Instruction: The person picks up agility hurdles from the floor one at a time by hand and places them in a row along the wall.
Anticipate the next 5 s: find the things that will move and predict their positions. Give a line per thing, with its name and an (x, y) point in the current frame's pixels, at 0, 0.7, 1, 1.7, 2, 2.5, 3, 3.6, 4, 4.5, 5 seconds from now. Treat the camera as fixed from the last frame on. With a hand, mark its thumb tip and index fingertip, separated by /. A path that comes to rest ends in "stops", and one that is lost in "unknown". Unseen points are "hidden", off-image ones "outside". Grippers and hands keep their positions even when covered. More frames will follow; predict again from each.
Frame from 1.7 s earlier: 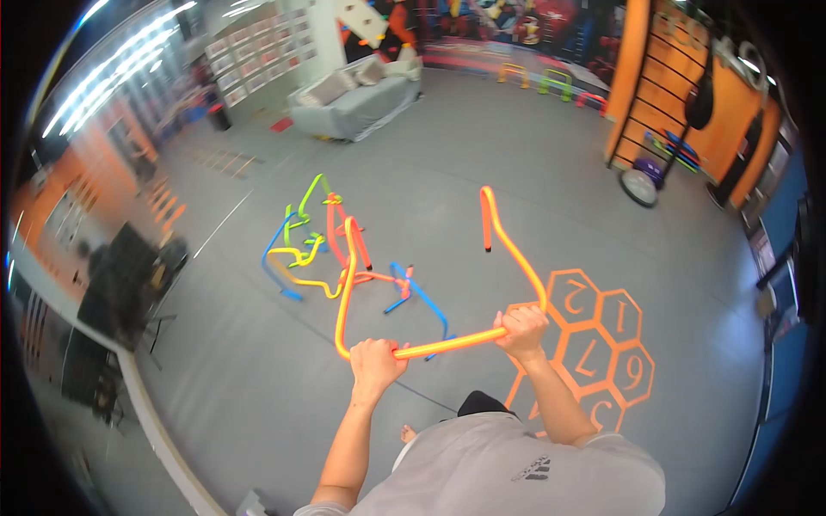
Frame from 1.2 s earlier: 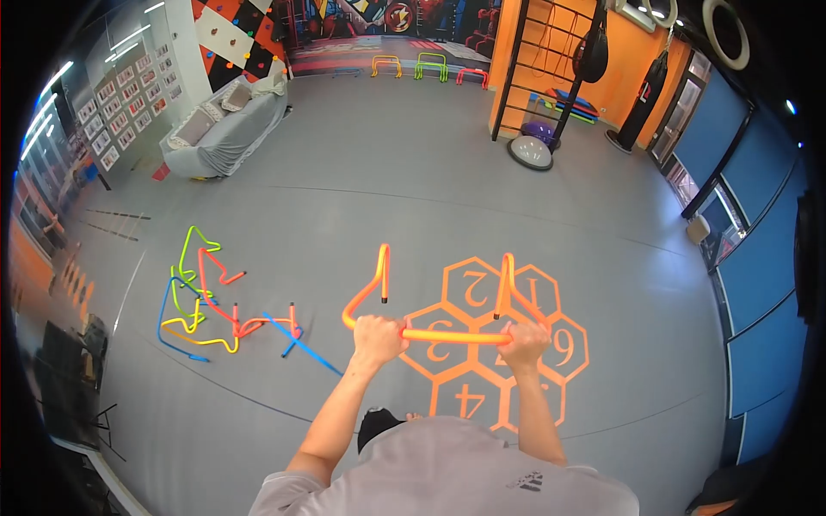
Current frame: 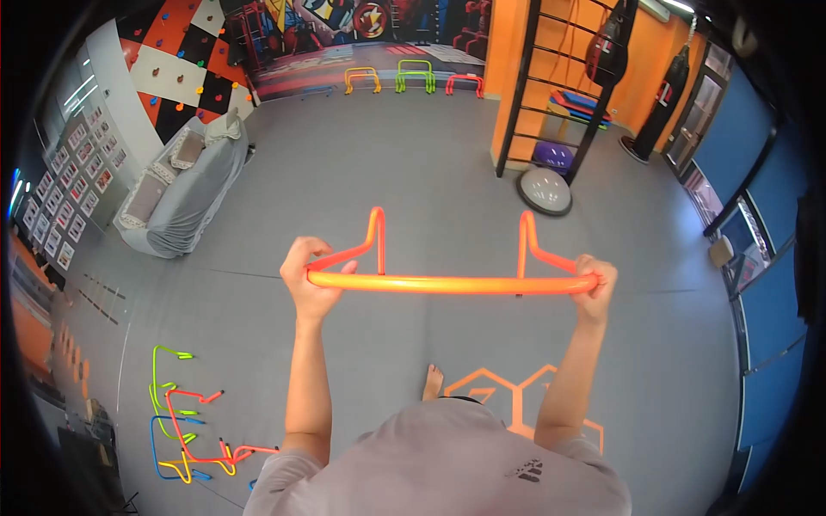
red-orange agility hurdle: (452, 285) (395, 105) (418, 82) (430, 63) (428, 51) (440, 53) (445, 40) (449, 39) (456, 55) (462, 56) (441, 40)
left hand: (356, 261)/(332, 266) (335, 146)/(334, 152) (378, 109)/(369, 111) (404, 83)/(395, 86) (413, 66)/(406, 69) (427, 62)/(423, 65) (433, 49)/(430, 52) (439, 47)/(439, 48) (447, 62)/(447, 63) (454, 62)/(454, 63) (424, 48)/(423, 48)
right hand: (569, 286)/(581, 282) (450, 121)/(452, 124) (468, 104)/(470, 106) (453, 79)/(461, 83) (449, 67)/(455, 71) (457, 69)/(459, 73) (458, 51)/(460, 54) (464, 49)/(464, 49) (467, 64)/(468, 65) (473, 66)/(475, 67) (431, 43)/(431, 43)

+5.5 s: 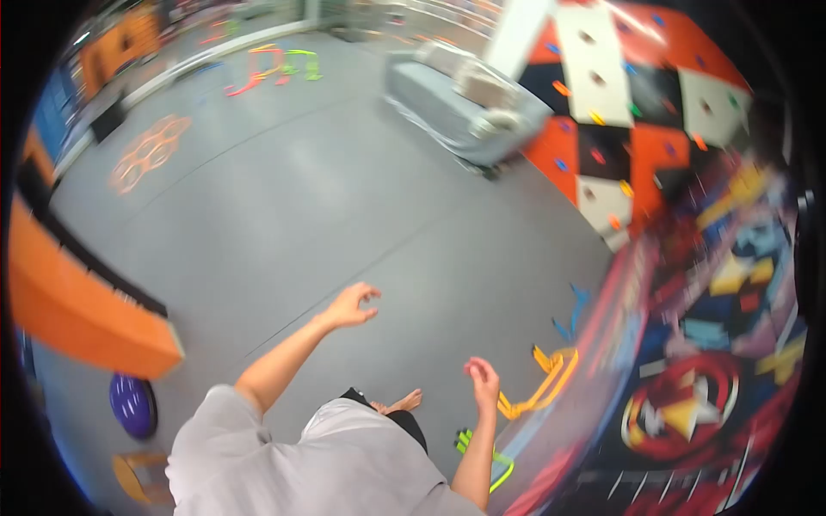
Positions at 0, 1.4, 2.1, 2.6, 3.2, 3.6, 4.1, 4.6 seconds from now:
left hand: (374, 312)/(378, 295) (312, 186)/(311, 187) (279, 91)/(275, 87) (253, 82)/(244, 79) (231, 68)/(223, 67) (233, 50)/(229, 47) (218, 50)/(213, 49) (205, 48)/(200, 48)
right hand: (472, 367)/(471, 360) (388, 141)/(385, 143) (345, 77)/(342, 78) (304, 58)/(303, 60) (283, 40)/(282, 42) (277, 43)/(276, 44) (249, 33)/(248, 33) (234, 29)/(234, 29)

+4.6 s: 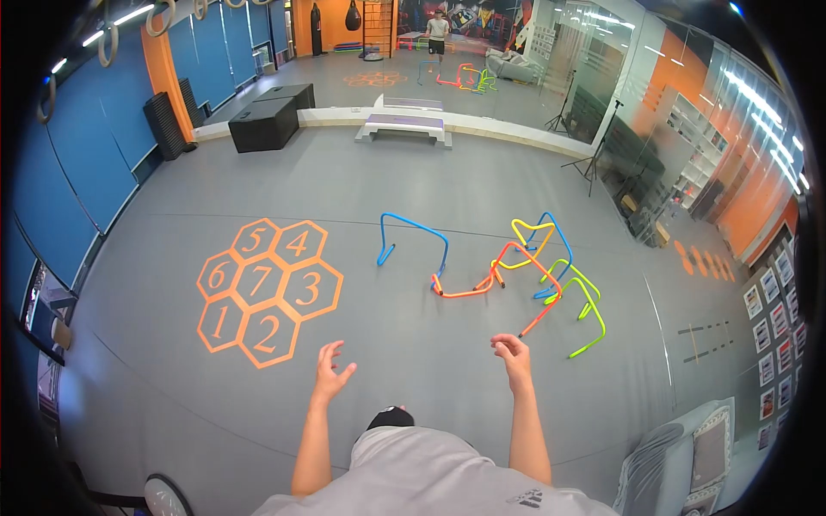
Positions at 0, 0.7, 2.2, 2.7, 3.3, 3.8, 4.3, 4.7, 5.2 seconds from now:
tall blue agility hurdle: (414, 224) (414, 224) (420, 223) (450, 246) (471, 287) (449, 292) (463, 274) (441, 305) (476, 345)
left hand: (356, 368)/(343, 345) (390, 221)/(384, 202) (412, 218)/(409, 220) (444, 235)/(441, 235) (468, 279)/(462, 279) (463, 284)/(462, 283) (475, 333)/(465, 330) (501, 328)/(495, 331) (476, 333)/(477, 336)
right hand: (497, 345)/(495, 340) (490, 230)/(488, 228) (433, 223)/(433, 221) (462, 252)/(462, 255) (484, 288)/(483, 290) (480, 304)/(482, 306) (475, 298)/(480, 296) (467, 317)/(472, 317) (479, 323)/(477, 322)

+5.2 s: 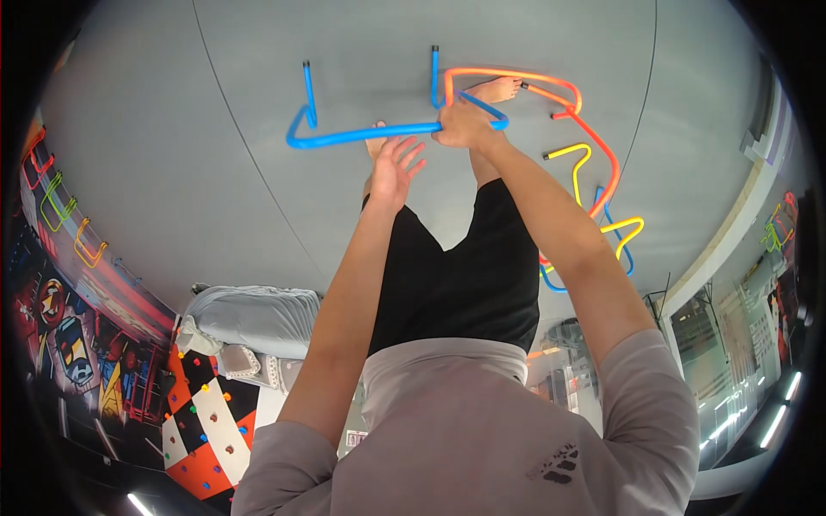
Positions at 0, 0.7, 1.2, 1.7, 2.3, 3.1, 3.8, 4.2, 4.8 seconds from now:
tall blue agility hurdle: (387, 132) (394, 194) (383, 204) (359, 219) (218, 329) (125, 367) (94, 329) (96, 351) (86, 340)
low orange agility hurdle: (511, 74) (526, 82) (527, 86) (528, 56) (528, 56) hidden hidden hidden hidden
left hand: (399, 138)/(404, 134) (364, 175)/(366, 194) (361, 185)/(363, 203) (329, 194)/(336, 220) (203, 349)/(200, 344) (147, 384)/(155, 387) (114, 341)/(118, 342) (99, 382)/(105, 402) (90, 332)/(93, 326)
right hand: (440, 135)/(448, 129) (460, 109)/(469, 117) (474, 70)/(477, 77) (462, 102)/(455, 104) (293, 329)/(308, 315) (92, 345)/(92, 341) (73, 315)/(75, 315) (80, 341)/(78, 338) (85, 348)/(86, 346)

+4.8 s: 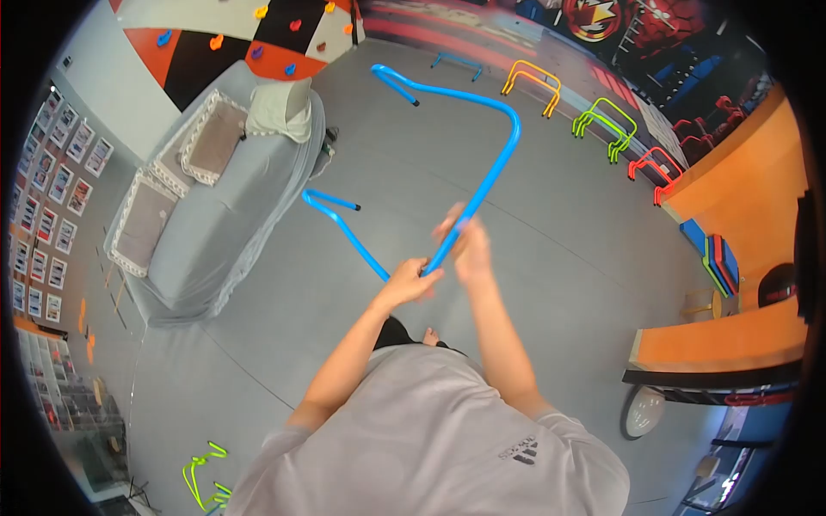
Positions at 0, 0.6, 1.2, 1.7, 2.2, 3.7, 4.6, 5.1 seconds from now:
tall blue agility hurdle: (462, 222) (473, 152) (454, 94) (446, 51) (442, 23) (465, 36) (473, 38) (473, 38)
left hand: (441, 278)/(437, 272) (420, 156)/(416, 160) (423, 83)/(419, 85) (416, 53)/(411, 56) (422, 19)/(415, 21) (448, 29)/(449, 30) (465, 4)/(467, 6) (460, 18)/(460, 21)
right hand: (462, 214)/(461, 219) (552, 123)/(546, 125) (493, 88)/(502, 99) (472, 39)/(478, 45) (470, 16)/(473, 20) (482, 39)/(481, 39) (484, 11)/(489, 11) (411, 13)/(414, 15)

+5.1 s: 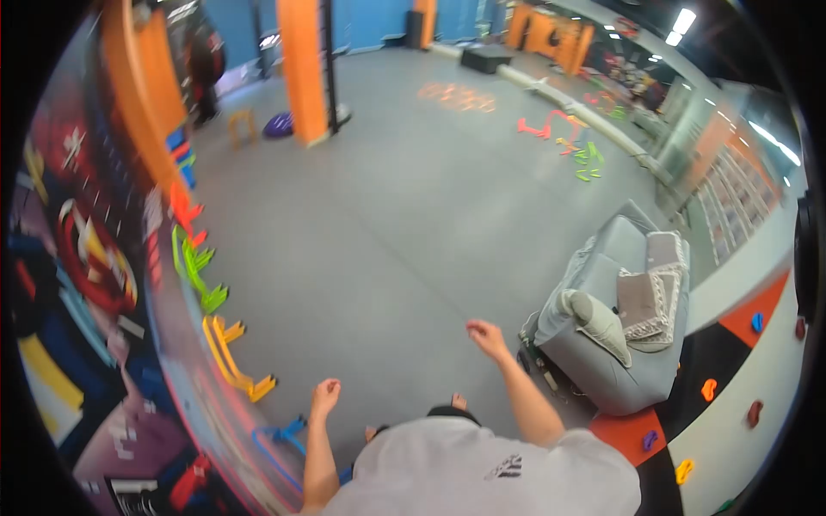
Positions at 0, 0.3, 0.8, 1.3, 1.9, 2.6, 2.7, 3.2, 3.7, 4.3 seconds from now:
left hand: (337, 385)/(338, 382) (417, 327)/(415, 325) (502, 263)/(500, 263) (514, 200)/(514, 203) (539, 161)/(538, 163) (540, 127)/(540, 128) (540, 122)/(540, 124) (541, 112)/(537, 111) (538, 102)/(536, 101) (530, 92)/(529, 92)
right hand: (472, 333)/(468, 324) (549, 337)/(549, 330) (568, 286)/(569, 281) (563, 232)/(565, 230) (573, 181)/(573, 180) (569, 140)/(569, 140) (569, 136)/(569, 138) (562, 126)/(566, 128) (562, 115)/(562, 117) (555, 104)/(556, 105)

